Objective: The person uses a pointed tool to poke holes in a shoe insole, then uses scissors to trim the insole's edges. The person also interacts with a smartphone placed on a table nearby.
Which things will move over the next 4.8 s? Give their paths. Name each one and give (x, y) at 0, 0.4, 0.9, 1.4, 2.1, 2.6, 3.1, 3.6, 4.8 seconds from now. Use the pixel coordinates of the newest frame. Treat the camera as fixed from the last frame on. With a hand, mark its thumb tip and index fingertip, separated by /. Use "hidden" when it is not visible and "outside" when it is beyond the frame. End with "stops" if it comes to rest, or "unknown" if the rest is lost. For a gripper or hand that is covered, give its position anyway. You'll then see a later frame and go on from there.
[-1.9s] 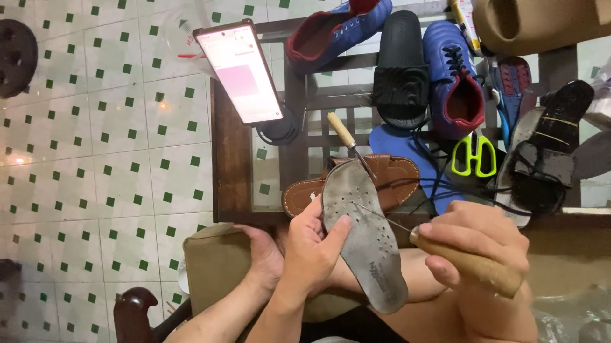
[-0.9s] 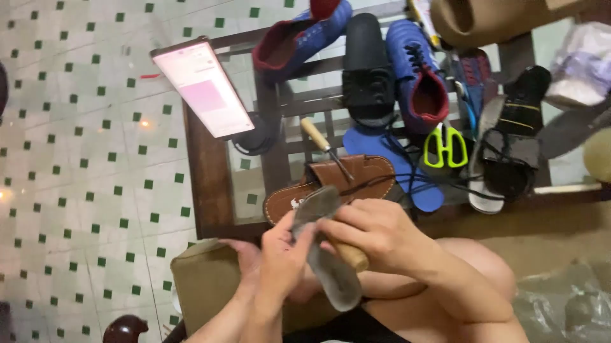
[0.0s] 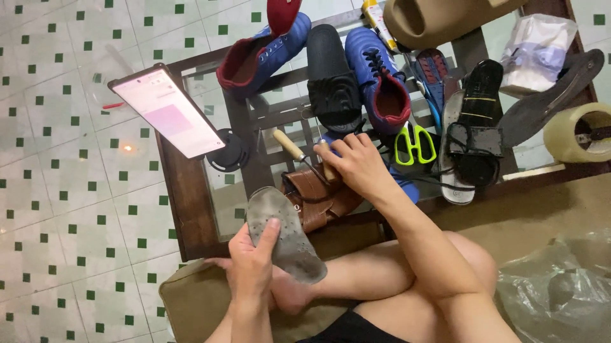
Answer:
gray perforated insole: (284, 234) (317, 231) (304, 223) (280, 216) (270, 219) (266, 225) (267, 227) (268, 229) (271, 230)
wooden-handled awl with thin needle: (327, 164) (346, 144) stops
scissors with neon green handles: (412, 136) (410, 135) (439, 148) (349, 175) (316, 210) (313, 214) (313, 215) (315, 214) (311, 216)
left hand: (273, 221)/(278, 219) (304, 219)/(309, 218) (285, 213)/(292, 232) (257, 219)/(271, 231) (251, 232)/(264, 233) (246, 238)/(256, 227) (244, 240)/(254, 229) (246, 242)/(255, 229) (250, 242)/(262, 232)
right hand: (336, 152)/(322, 145) (404, 143)/(429, 142) (445, 163)/(462, 177) (363, 189)/(366, 172) (332, 214)/(336, 195) (331, 212)/(332, 204) (330, 209)/(336, 208) (334, 216)/(332, 202) (324, 212)/(330, 210)

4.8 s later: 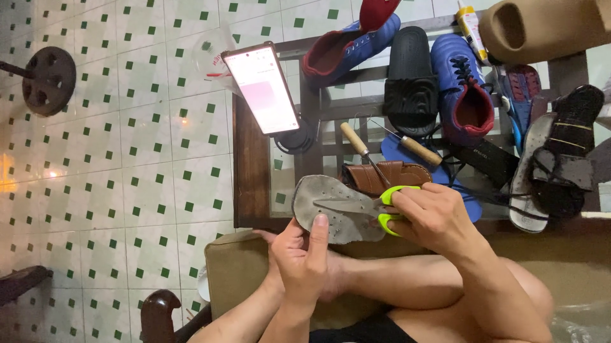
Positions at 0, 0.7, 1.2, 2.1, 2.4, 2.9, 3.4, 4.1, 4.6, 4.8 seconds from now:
gray perforated insole: (340, 212) (340, 208) (337, 209) (335, 208) (335, 207) (340, 186) (344, 190) (367, 229) (359, 196) (337, 186)
scissors with neon green handles: (374, 209) (376, 202) (369, 208) (367, 208) (367, 206) (387, 172) (409, 166) (401, 181) (429, 151) (401, 177)
left hand: (320, 218)/(329, 212) (321, 211)/(330, 213) (322, 215)/(331, 205) (322, 213)/(331, 204) (322, 211)/(332, 203) (321, 187)/(328, 199) (331, 191)/(325, 184) (341, 208)/(314, 171) (349, 204)/(350, 200) (332, 200)/(333, 191)
right hand: (388, 207)/(395, 206) (388, 218)/(396, 192) (387, 222)/(391, 206) (382, 217)/(386, 204) (382, 211)/(389, 205) (394, 192)/(403, 173) (403, 191)/(415, 170) (393, 212)/(390, 192) (409, 174)/(417, 152) (408, 199)/(409, 170)

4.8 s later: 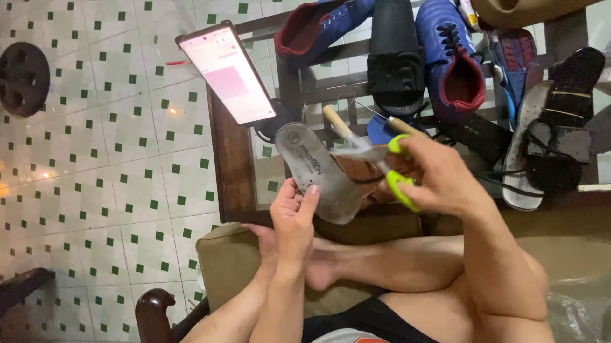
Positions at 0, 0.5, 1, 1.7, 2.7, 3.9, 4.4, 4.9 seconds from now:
gray perforated insole: (318, 173) (307, 179) (299, 180) (309, 163) (335, 122) (336, 147) (333, 160) (333, 162)
scissors with neon green handles: (384, 160) (349, 191) (341, 198) (349, 183) (413, 140) (411, 147) (407, 126) (405, 127)
left hand: (313, 188)/(314, 179) (305, 200)/(313, 184) (303, 206)/(307, 184) (307, 184)/(311, 165) (330, 124)/(337, 123) (322, 162)/(299, 129) (327, 174)/(298, 144) (272, 241)/(280, 237)
right hand: (393, 182)/(393, 152) (362, 201)/(368, 184) (350, 209)/(359, 192) (357, 195)/(365, 181) (419, 162)/(440, 141) (403, 166)/(409, 154) (407, 143)/(419, 144) (407, 147)/(418, 132)

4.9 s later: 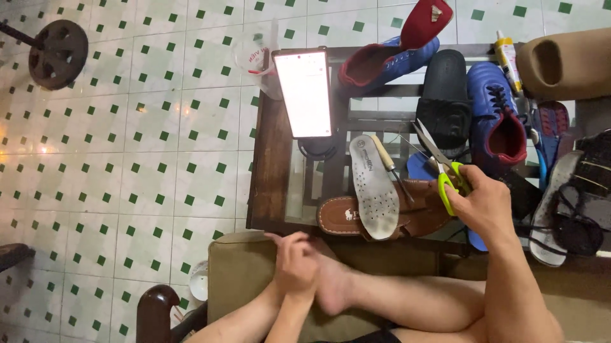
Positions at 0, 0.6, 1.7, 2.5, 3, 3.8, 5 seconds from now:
left hand: (298, 253)/(308, 250) (282, 245)/(270, 242) (300, 115)/(291, 103) (300, 133)/(287, 107) (323, 262)/(301, 263) (280, 229)/(293, 210) (262, 270)/(267, 229)

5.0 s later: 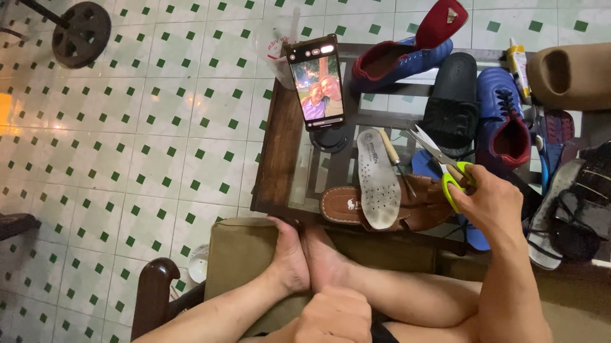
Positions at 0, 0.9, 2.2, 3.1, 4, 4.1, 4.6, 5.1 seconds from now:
scissors with neon green handles: (448, 166) (448, 167) (458, 162) (491, 174) stops
smartphone: (317, 83) (317, 83) (317, 83) (388, 116) (439, 155) (437, 156) (435, 159) (430, 161)
left hand: (265, 246)/(272, 208) (260, 232)/(289, 197) (341, 159)/(301, 141) (415, 152)/(357, 121) (410, 183)/(408, 147) (409, 184)/(407, 148) (431, 192)/(411, 156) (401, 199)/(396, 153)
right hand: (450, 184)/(463, 173) (450, 184)/(464, 174) (464, 179)/(476, 171) (448, 194)/(457, 151) (434, 206)/(468, 150) (437, 208)/(464, 152) (434, 202)/(458, 149) (429, 197)/(455, 153)

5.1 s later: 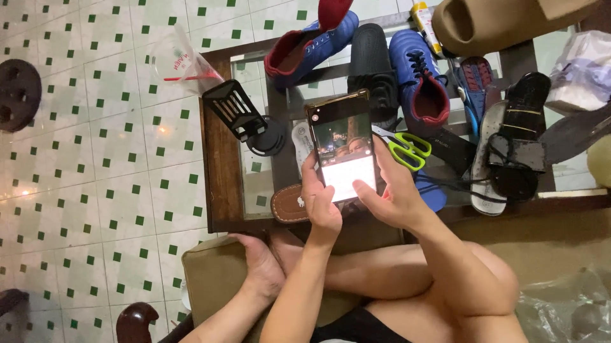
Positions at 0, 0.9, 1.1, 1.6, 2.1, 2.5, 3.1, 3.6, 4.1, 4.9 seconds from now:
smartphone: (342, 146) (337, 149) (337, 149) (335, 150) stops
right hand: (349, 182)/(361, 131) (348, 186)/(355, 137) (344, 185)/(354, 136) (354, 191)/(354, 134) (352, 181)/(356, 137) (337, 193)/(354, 138) (346, 196)/(356, 136) (351, 180)/(353, 138) (346, 195)/(355, 139) (353, 197)/(353, 136)

